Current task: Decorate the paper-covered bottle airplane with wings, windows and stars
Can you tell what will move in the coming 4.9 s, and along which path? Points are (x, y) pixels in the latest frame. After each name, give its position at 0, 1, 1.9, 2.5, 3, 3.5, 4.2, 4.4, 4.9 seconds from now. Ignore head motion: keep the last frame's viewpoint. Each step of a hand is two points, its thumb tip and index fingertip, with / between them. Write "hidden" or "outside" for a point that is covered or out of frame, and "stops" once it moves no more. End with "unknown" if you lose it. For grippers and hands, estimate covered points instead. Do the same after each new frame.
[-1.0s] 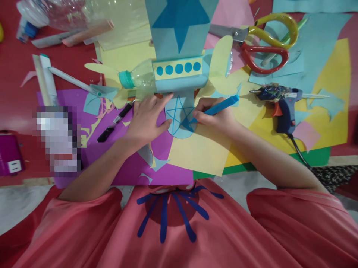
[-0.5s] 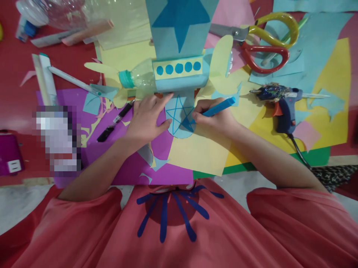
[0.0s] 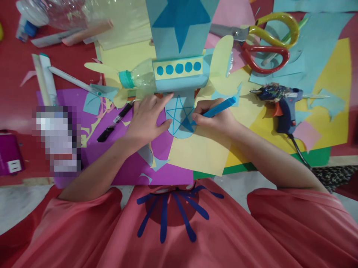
blue marker pen: (216, 110) (220, 106) (207, 119) (206, 121) (206, 124) (206, 127) (205, 123) (206, 125) (208, 121)
left hand: (167, 118)/(171, 98) (168, 117)/(171, 97) (174, 117)/(171, 96) (168, 120)/(171, 98) stops
right hand: (189, 117)/(203, 121) (190, 114)/(203, 121) (186, 120)/(188, 117) (185, 123)/(186, 122) (187, 125)/(190, 128) (189, 129)/(195, 135) (187, 124)/(189, 127) (187, 127)/(191, 131) (187, 123)/(192, 125)

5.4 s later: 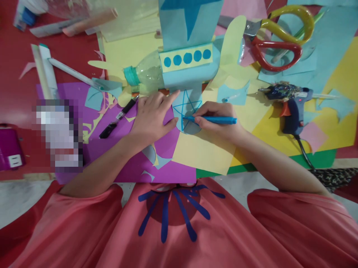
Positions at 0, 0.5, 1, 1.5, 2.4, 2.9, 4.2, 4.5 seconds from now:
right hand: (191, 119)/(195, 123) (192, 127)/(199, 132) (192, 117)/(195, 121) (192, 124)/(202, 131) (194, 116)/(200, 122) (194, 118)/(200, 125) (192, 116)/(199, 122) (195, 118)/(202, 125)

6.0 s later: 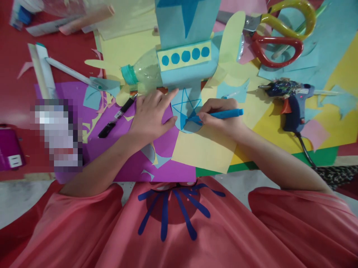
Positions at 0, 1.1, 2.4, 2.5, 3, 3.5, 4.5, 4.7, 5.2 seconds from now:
blue marker pen: (217, 115) (225, 105) (212, 112) (212, 109) (213, 106) (212, 110) (213, 111) (213, 112) (214, 106)
right hand: (196, 115)/(202, 121) (200, 101)/(204, 107) (193, 112)/(196, 115) (194, 109)/(196, 111) (196, 106)/(197, 107) (194, 110)/(196, 113) (195, 109)/(198, 115) (194, 111)/(199, 116) (196, 104)/(199, 109)

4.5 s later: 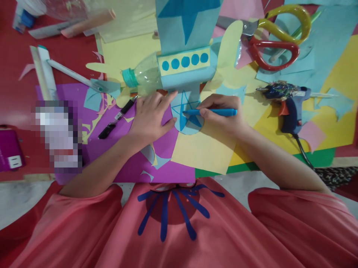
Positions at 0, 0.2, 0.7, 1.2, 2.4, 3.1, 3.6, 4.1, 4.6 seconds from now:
blue marker pen: (212, 112) (212, 114) (213, 108) (213, 112) (213, 114) (217, 106) (215, 108) (215, 112) (218, 109)
right hand: (194, 111)/(197, 116) (193, 112)/(198, 117) (196, 106)/(199, 110) (194, 111)/(199, 116) (194, 112)/(200, 120) (203, 104)/(202, 111) (199, 106)/(201, 112) (195, 111)/(201, 118) (201, 106)/(202, 113)

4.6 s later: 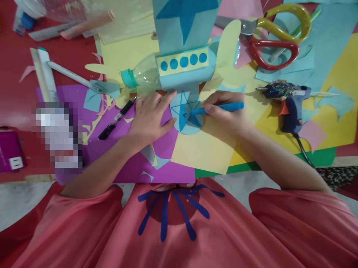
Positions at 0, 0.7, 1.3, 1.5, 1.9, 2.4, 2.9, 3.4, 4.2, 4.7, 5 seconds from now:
right hand: (200, 106)/(202, 114) (199, 107)/(202, 114) (202, 101)/(203, 107) (202, 101)/(201, 105) (199, 106)/(201, 112) (206, 101)/(203, 109) (196, 105)/(197, 104) (195, 110)/(195, 113) (193, 111)/(196, 116) (196, 103)/(198, 107) (197, 107)/(197, 112)

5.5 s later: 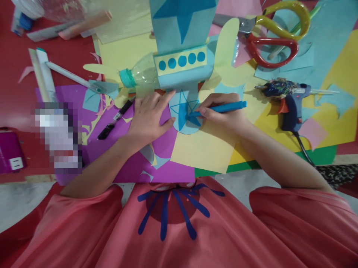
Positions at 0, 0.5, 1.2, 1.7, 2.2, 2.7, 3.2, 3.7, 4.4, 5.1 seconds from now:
blue marker pen: (219, 109) (220, 104) (218, 109) (218, 105) (223, 105) (222, 106) (223, 105) (229, 100) (220, 96) (211, 97)
right hand: (194, 112)/(198, 117) (197, 103)/(200, 109) (194, 110)/(198, 116) (198, 104)/(199, 109) (197, 103)/(201, 111) (197, 105)/(202, 114) (199, 105)/(202, 112) (206, 96)/(206, 105) (207, 93)/(199, 96) (196, 98)/(195, 95)

